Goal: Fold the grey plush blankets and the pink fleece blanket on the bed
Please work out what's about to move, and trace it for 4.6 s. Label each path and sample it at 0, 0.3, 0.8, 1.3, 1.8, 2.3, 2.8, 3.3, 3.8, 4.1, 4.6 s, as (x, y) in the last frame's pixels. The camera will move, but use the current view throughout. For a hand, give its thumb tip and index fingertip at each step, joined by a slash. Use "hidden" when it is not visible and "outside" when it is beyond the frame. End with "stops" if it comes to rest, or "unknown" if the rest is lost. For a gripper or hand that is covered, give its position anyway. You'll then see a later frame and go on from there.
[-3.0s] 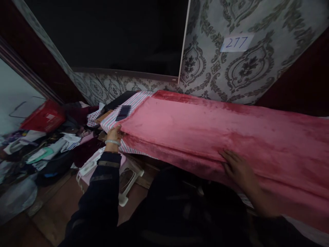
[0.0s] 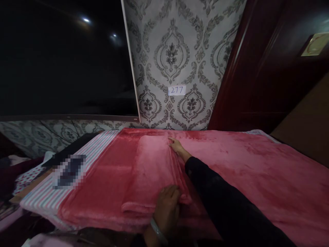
pink fleece blanket: (216, 168) (224, 169) (226, 172) (229, 175) (233, 179) (237, 181) (238, 182) (236, 178) (242, 184) (240, 182) (238, 180)
left hand: (173, 203)/(183, 192) (187, 209)/(198, 200) (195, 208)/(204, 202) (168, 194)/(169, 182) (156, 200)/(157, 186) (158, 202)/(159, 189) (192, 209)/(193, 200) (190, 191)/(191, 195) (174, 166)/(171, 172) (170, 169)/(173, 168) (172, 182)/(180, 177)
right hand: (169, 143)/(167, 135) (183, 147)/(180, 139) (185, 148)/(183, 140) unknown

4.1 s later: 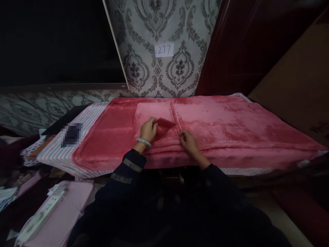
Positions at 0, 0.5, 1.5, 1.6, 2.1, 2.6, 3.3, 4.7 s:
left hand: (155, 124)/(158, 123) (157, 133)/(164, 129) (177, 142)/(175, 140) (176, 139)/(175, 140) (180, 140)/(179, 139) (162, 144)/(161, 142) (151, 148)/(154, 146) (146, 151)/(152, 147)
right hand: (180, 138)/(178, 137) (180, 143)/(174, 138) (183, 144)/(176, 141) (182, 143)/(177, 141) (181, 143)/(180, 132) (182, 142)/(178, 138) (182, 143)/(178, 138) (184, 144)/(176, 138)

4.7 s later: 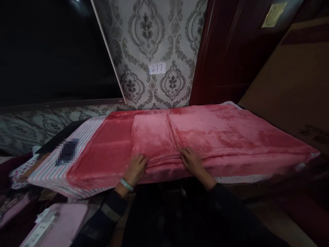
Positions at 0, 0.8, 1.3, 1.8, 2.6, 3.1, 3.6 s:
left hand: (144, 164)/(150, 160) (165, 118)/(164, 116) (165, 115)/(164, 116) (167, 115)/(166, 112) (158, 155)/(156, 143) (152, 152)/(154, 143) (144, 134)/(143, 129)
right hand: (182, 155)/(174, 150) (183, 157)/(175, 150) (183, 157)/(176, 152) (184, 156)/(176, 150) (167, 151)/(167, 142) (163, 141)/(162, 133) (152, 136)/(154, 128)

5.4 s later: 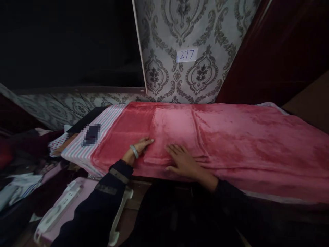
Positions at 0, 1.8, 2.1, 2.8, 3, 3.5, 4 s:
pink fleece blanket: (224, 137) (197, 139) (192, 139) (190, 138) (193, 138) (196, 140) (199, 139)
left hand: (154, 140)/(154, 138) (132, 124)/(129, 124) unknown

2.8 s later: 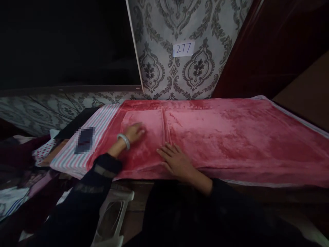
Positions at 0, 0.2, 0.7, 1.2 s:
right hand: (160, 162)/(155, 150) (171, 160)/(167, 147) (178, 155)/(171, 147) (165, 164)/(162, 148)

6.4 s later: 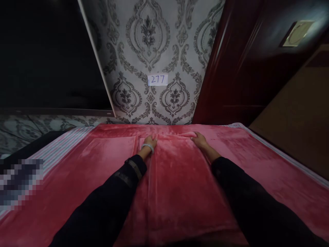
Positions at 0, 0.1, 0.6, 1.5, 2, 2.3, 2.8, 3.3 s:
pink fleece blanket: (150, 175) (150, 174) (148, 175) (148, 175) (148, 175) (145, 181) stops
left hand: (157, 140)/(155, 141) (156, 141)/(155, 141) (171, 149)/(164, 139) (177, 189)/(176, 166) (172, 203)/(173, 185) (160, 214)/(165, 205) (159, 215)/(163, 213) (158, 230)/(165, 224)
right hand: (190, 138)/(189, 132) (190, 138)/(189, 133) (181, 142)/(182, 136) (195, 182)/(193, 166) (198, 194)/(193, 179) (201, 212)/(193, 193) (209, 210)/(193, 193) (203, 228)/(191, 205)

